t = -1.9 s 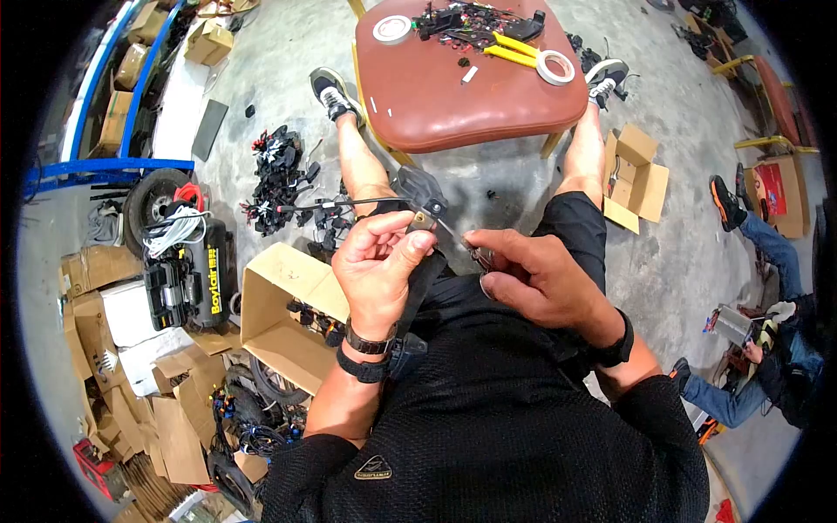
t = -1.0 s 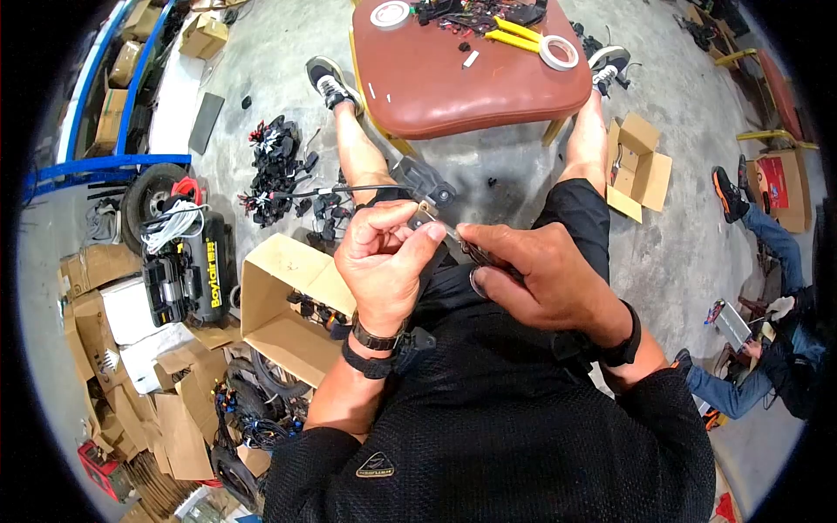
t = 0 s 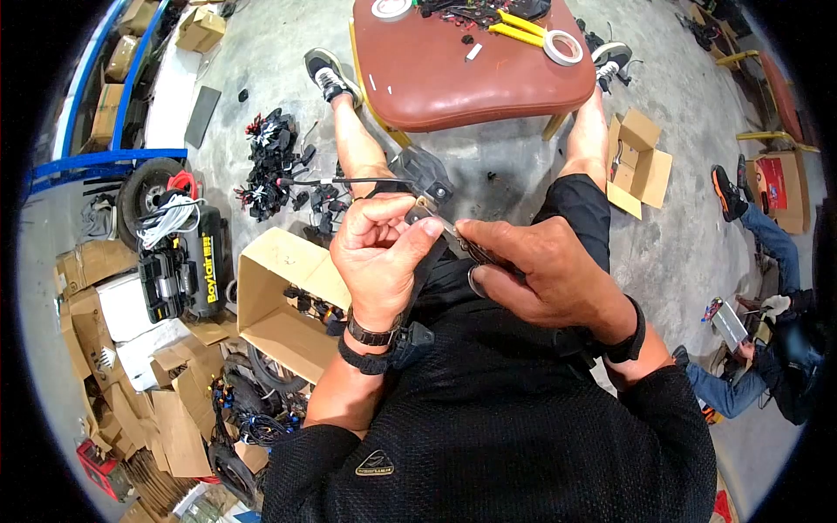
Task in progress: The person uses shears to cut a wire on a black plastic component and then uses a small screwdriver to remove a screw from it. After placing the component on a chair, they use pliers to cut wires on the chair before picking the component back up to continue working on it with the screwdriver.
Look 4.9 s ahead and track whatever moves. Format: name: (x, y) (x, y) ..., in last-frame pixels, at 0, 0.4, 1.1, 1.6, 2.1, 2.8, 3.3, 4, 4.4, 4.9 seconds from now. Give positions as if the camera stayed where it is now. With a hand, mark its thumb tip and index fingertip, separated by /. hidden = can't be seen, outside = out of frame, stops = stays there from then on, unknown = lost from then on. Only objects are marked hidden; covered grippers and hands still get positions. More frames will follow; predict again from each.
black plastic component with cable: (424, 194) (421, 191) (424, 192) (420, 190) (419, 187) (417, 187) (415, 184) (412, 167) (420, 177) (467, 207)
small metal scissors: (464, 245) (464, 244) (464, 243) (460, 239) (459, 235) (454, 236) (454, 234) (477, 225) (487, 223) (490, 208)
left hand: (433, 224)/(404, 201) (431, 221)/(401, 201) (433, 220)/(404, 195) (431, 217)/(405, 200) (430, 214)/(404, 196) (424, 220)/(400, 204) (421, 215)/(398, 200) (398, 192)/(390, 167) (385, 185)/(397, 172) (416, 171)/(446, 179)
right hand: (480, 277)/(469, 230) (481, 271)/(465, 225) (483, 271)/(467, 228) (474, 266)/(463, 223) (471, 261)/(460, 216) (463, 265)/(454, 221) (465, 265)/(455, 219) (492, 260)/(479, 218) (496, 258)/(483, 215) (488, 226)/(482, 199)

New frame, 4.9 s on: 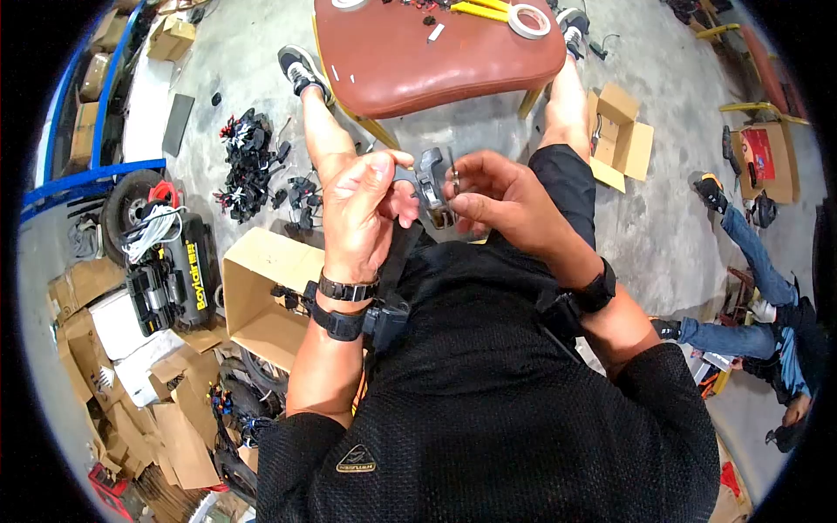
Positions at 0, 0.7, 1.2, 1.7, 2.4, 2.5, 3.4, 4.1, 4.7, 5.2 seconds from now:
black plastic component with cable: (432, 187) (428, 185) (405, 198) (404, 205) (397, 205) (396, 204) (390, 209) (382, 210) stops
small metal scissors: (456, 187) (473, 194) (457, 211) (458, 221) (450, 220) (449, 219) (441, 222) stops
left hand: (375, 155)/(407, 161) (455, 209)/(424, 138) (437, 219)/(404, 146) (444, 229)/(408, 150) (439, 228)/(399, 154) (440, 227)/(400, 152) (433, 228)/(397, 158) stops
right hand: (455, 205)/(449, 178) (456, 211)/(461, 187) (470, 230)/(471, 203) (470, 235)/(480, 222) (462, 236)/(476, 221) (463, 233)/(476, 221) (455, 237)/(469, 226) (452, 239)/(467, 224) (453, 236)/(471, 224) (456, 238)/(475, 230)

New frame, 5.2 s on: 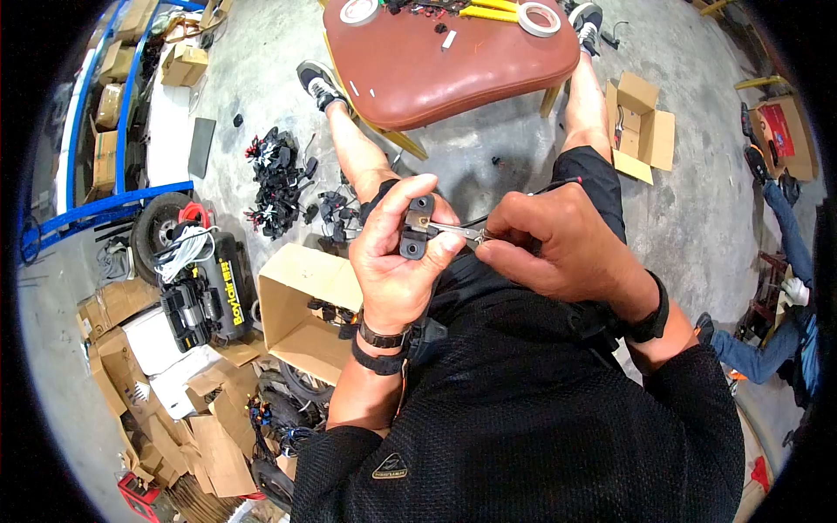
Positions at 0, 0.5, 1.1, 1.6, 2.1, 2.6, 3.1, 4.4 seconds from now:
black plastic component with cable: (416, 228) (415, 229) (420, 229) (423, 234) (422, 225) (427, 234) (430, 239) (448, 237)
small metal scissors: (472, 234) (471, 238) (474, 238) (475, 242) (475, 232) (478, 241) (480, 247) (494, 249)
left hand: (463, 238)/(429, 175) (465, 241)/(432, 175) (469, 242)/(438, 176) (472, 247)/(441, 180) (470, 235)/(438, 174) (473, 245)/(446, 180) (479, 252)/(453, 186) (494, 253)/(474, 184)
right hand: (489, 249)/(508, 239) (489, 256)/(506, 244) (491, 256)/(507, 245) (492, 259)/(507, 250) (494, 246)/(510, 237) (495, 260)/(511, 252) (493, 263)/(508, 262) (507, 258)/(518, 272)

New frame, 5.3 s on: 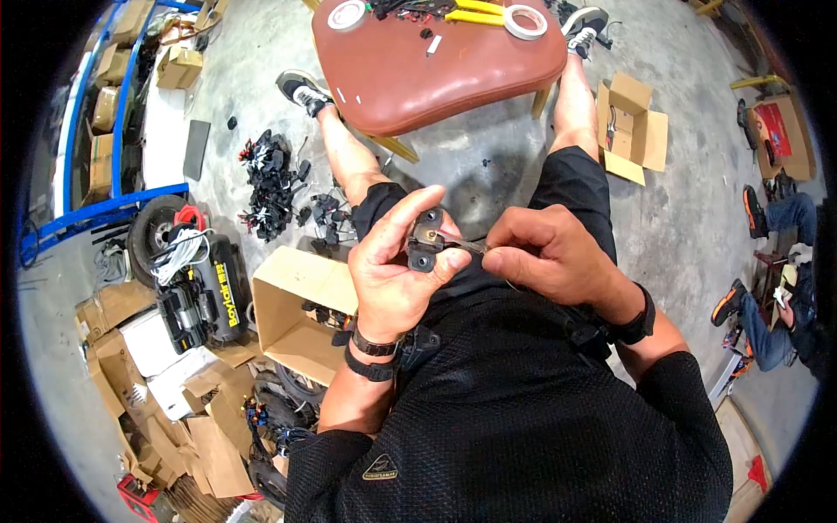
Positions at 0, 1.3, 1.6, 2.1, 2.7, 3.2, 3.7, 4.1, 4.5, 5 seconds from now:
black plastic component with cable: (424, 241) (415, 239) (414, 242) (408, 241) (408, 240) (408, 241) (401, 240) (401, 235) (407, 241) (410, 250)
small metal scissors: (475, 248) (467, 242) (468, 248) (463, 244) (458, 251) (459, 248) (458, 243) (466, 242) (465, 244) (460, 259)
left hand: (471, 259)/(438, 186) (459, 243)/(426, 189) (462, 250)/(426, 189) (455, 246)/(421, 191) (456, 252)/(420, 185) (459, 252)/(423, 186) (450, 246)/(417, 187) (454, 246)/(418, 181) (460, 251)/(424, 186) (461, 259)/(427, 196)
right hand: (489, 260)/(499, 257) (478, 259)/(496, 251) (479, 264)/(497, 257) (473, 265)/(497, 252) (473, 263)/(491, 260) (475, 264)/(495, 258) (474, 258)/(496, 251) (478, 260)/(499, 250) (480, 259)/(499, 250) (476, 272)/(496, 265)

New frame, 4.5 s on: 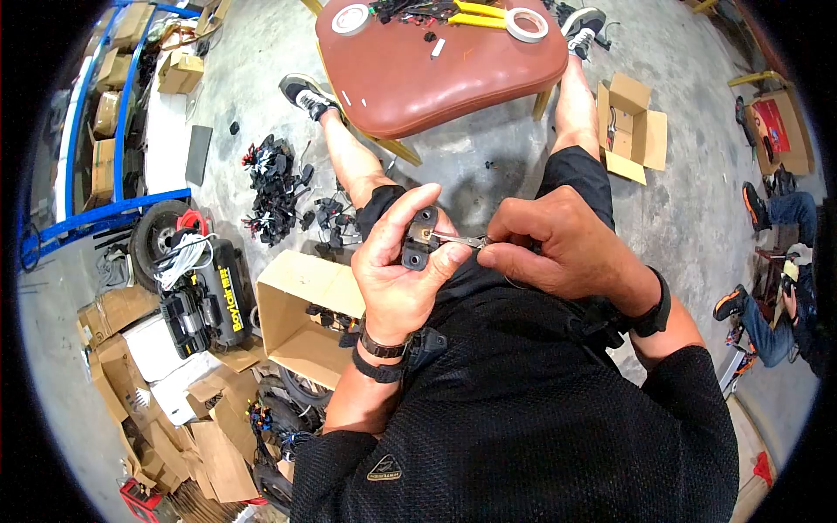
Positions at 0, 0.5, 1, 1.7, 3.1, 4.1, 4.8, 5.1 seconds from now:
black plastic component with cable: (418, 239) (421, 248) (420, 250) (442, 220) (454, 182) (395, 215) (393, 249) (396, 242)
small metal scissors: (475, 242) (471, 257) (470, 260) (477, 240) (501, 160) (446, 215) (436, 249) (433, 241)
left hand: (470, 249)/(434, 186) (472, 256)/(438, 195) (469, 264)/(443, 200) (463, 251)/(418, 183) (430, 234)/(380, 170) (400, 250)/(403, 201) (448, 264)/(396, 218) (449, 269)/(399, 202)
right hand: (490, 256)/(508, 247) (486, 268)/(506, 262) (482, 273)/(501, 267) (476, 227)/(466, 234) (477, 200)/(472, 168) (465, 234)/(468, 221) (459, 264)/(461, 248) (456, 259)/(460, 244)

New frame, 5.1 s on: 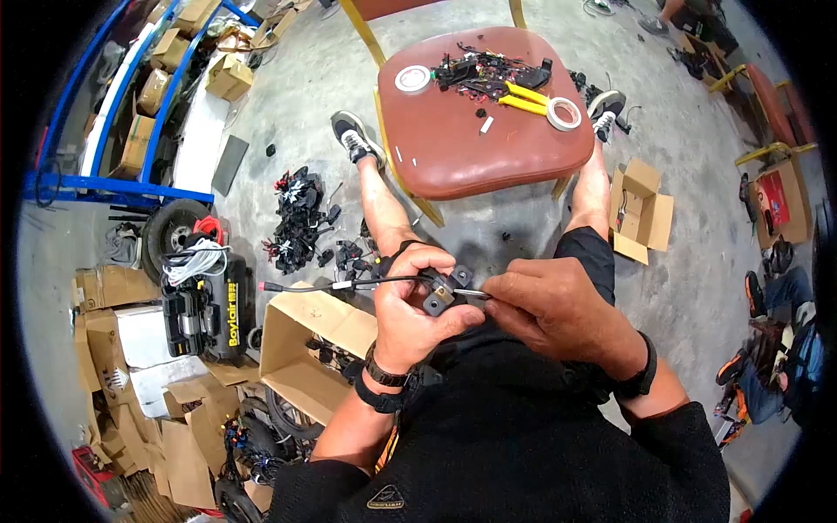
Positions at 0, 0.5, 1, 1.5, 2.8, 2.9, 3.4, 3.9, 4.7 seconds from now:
black plastic component with cable: (443, 290) (451, 299) (462, 296) (452, 298) (459, 306) (459, 307) (458, 305) (455, 303) (462, 317)
small metal scissors: (477, 294) (477, 300) (480, 295) (476, 300) (477, 310) (478, 312) (473, 316) (469, 312) (483, 333)
left hand: (484, 318)/(451, 258) (479, 318)/(459, 279) (480, 327)/(464, 278) (470, 325)/(456, 279) (479, 334)/(463, 285) (480, 332)/(461, 284) (484, 326)/(458, 281) (482, 327)/(454, 280) (491, 338)/(463, 293)
right hand: (493, 311)/(498, 299) (495, 314)/(502, 305) (496, 309)/(505, 300) (493, 312)/(501, 303) (498, 325)/(515, 319) (496, 326)/(515, 323) (490, 332)/(511, 329) (497, 326)/(508, 321) (491, 341)/(489, 349)

